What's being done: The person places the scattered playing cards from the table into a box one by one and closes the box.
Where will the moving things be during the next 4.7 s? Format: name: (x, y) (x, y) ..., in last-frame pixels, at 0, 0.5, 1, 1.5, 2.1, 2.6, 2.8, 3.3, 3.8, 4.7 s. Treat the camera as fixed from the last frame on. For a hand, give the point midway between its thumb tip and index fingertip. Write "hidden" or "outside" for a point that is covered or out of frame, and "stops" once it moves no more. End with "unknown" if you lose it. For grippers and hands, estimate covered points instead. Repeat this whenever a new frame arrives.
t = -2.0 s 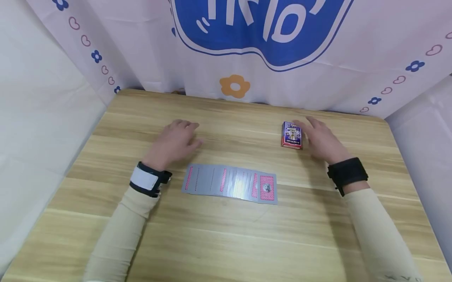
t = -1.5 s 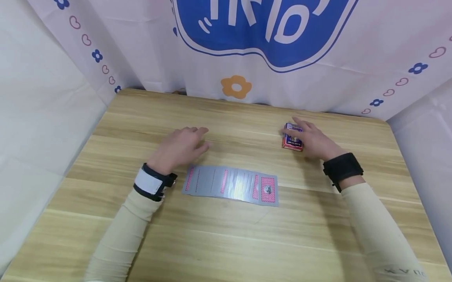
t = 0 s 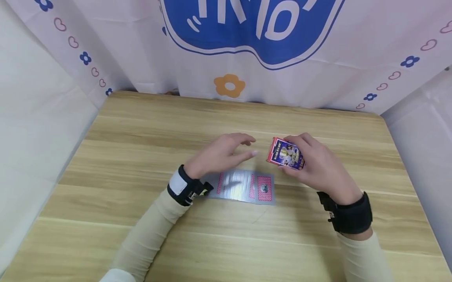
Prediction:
purple playing card box: (287, 154) (282, 159) (279, 163) (284, 160) (281, 158) (284, 155) (286, 154) (284, 156) (283, 160) (288, 158)
left hand: (249, 147) (260, 156) (258, 164) (251, 149) (255, 153) (255, 146) (257, 149) (259, 148) (258, 155) (264, 155)
right hand: (277, 154) (272, 159) (269, 164) (274, 161) (268, 156) (269, 153) (270, 151) (269, 154) (266, 160) (271, 156)

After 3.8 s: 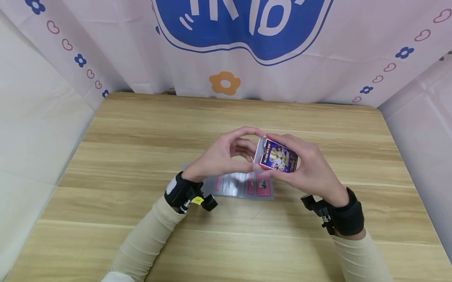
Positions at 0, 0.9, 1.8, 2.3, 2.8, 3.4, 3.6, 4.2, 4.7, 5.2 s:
purple playing card box: (278, 156) (284, 153) (298, 149) (295, 154) (294, 155) (293, 155) (295, 154) (293, 155) (288, 159) (287, 157)
pink-backed playing card: (263, 185) (263, 185) (263, 185) (263, 185) (265, 181) (264, 182) (264, 172) (255, 146) (257, 146) (260, 146)
left hand: (254, 151) (260, 152) (256, 180) (257, 179) (259, 177) (260, 182) (261, 170) (251, 142) (254, 141) (255, 140)
right hand: (261, 156) (267, 152) (284, 148) (280, 152) (278, 153) (277, 154) (279, 154) (278, 155) (272, 159) (273, 156)

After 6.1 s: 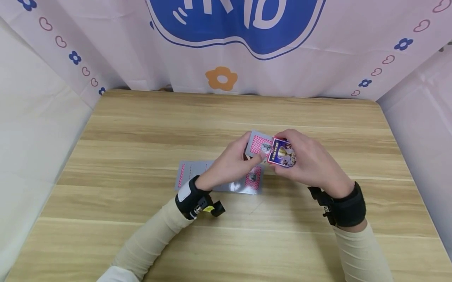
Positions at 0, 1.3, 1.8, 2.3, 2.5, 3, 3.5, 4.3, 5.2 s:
pink-backed playing card: (253, 179) (253, 179) (253, 179) (253, 179) (253, 179) (253, 179) (253, 177) (252, 171) (248, 141)
left hand: (259, 148) (255, 154) (256, 147) (260, 154) (259, 152) (253, 172) (248, 175) (248, 172) (244, 137)

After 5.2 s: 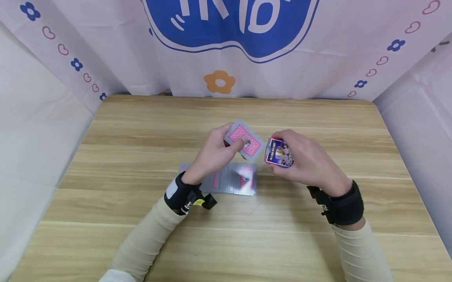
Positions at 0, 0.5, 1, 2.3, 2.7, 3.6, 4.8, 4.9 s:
pink-backed playing card: (244, 141) (249, 141) (254, 143) (267, 149) hidden hidden hidden hidden
pink-backed playing card: (246, 179) (246, 179) (246, 179) (246, 179) (246, 179) (247, 178) (249, 167) (249, 160)
left hand: (241, 138) (245, 137) (249, 138) (252, 150) (253, 157) (245, 174) (249, 165) (249, 154)

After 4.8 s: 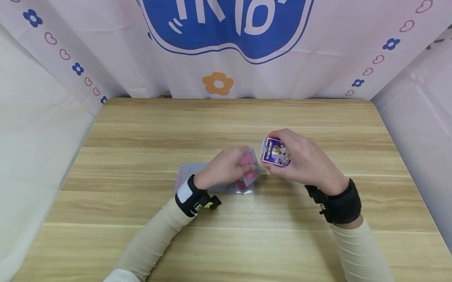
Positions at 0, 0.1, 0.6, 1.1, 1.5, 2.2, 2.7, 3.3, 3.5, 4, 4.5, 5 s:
pink-backed playing card: (248, 167) (247, 160) (241, 142) (246, 143) (252, 146) (261, 147) (262, 152) hidden hidden hidden hidden hidden
left hand: (248, 165) (247, 154) (239, 136) (243, 136) (247, 140) (241, 142) (244, 152) (250, 162) (250, 161) (247, 156) (240, 177) (240, 176)

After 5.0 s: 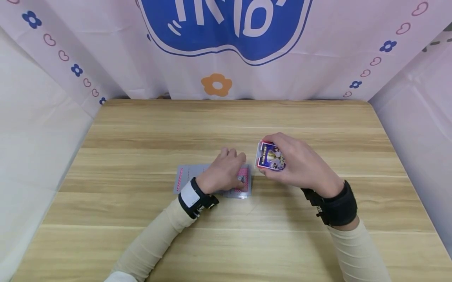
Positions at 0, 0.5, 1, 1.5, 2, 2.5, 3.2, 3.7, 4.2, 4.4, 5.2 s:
pink-backed playing card: (241, 179) (242, 177) (237, 143) (242, 146) (253, 149) (264, 148) (263, 149) hidden hidden hidden hidden
left hand: (239, 177) (239, 179) (236, 140) (239, 139) (244, 146) (245, 149) (251, 150) (253, 148) (247, 141) (244, 158) (238, 177)
right hand: (254, 157) (256, 156) (258, 156) (256, 157) (257, 154) stops

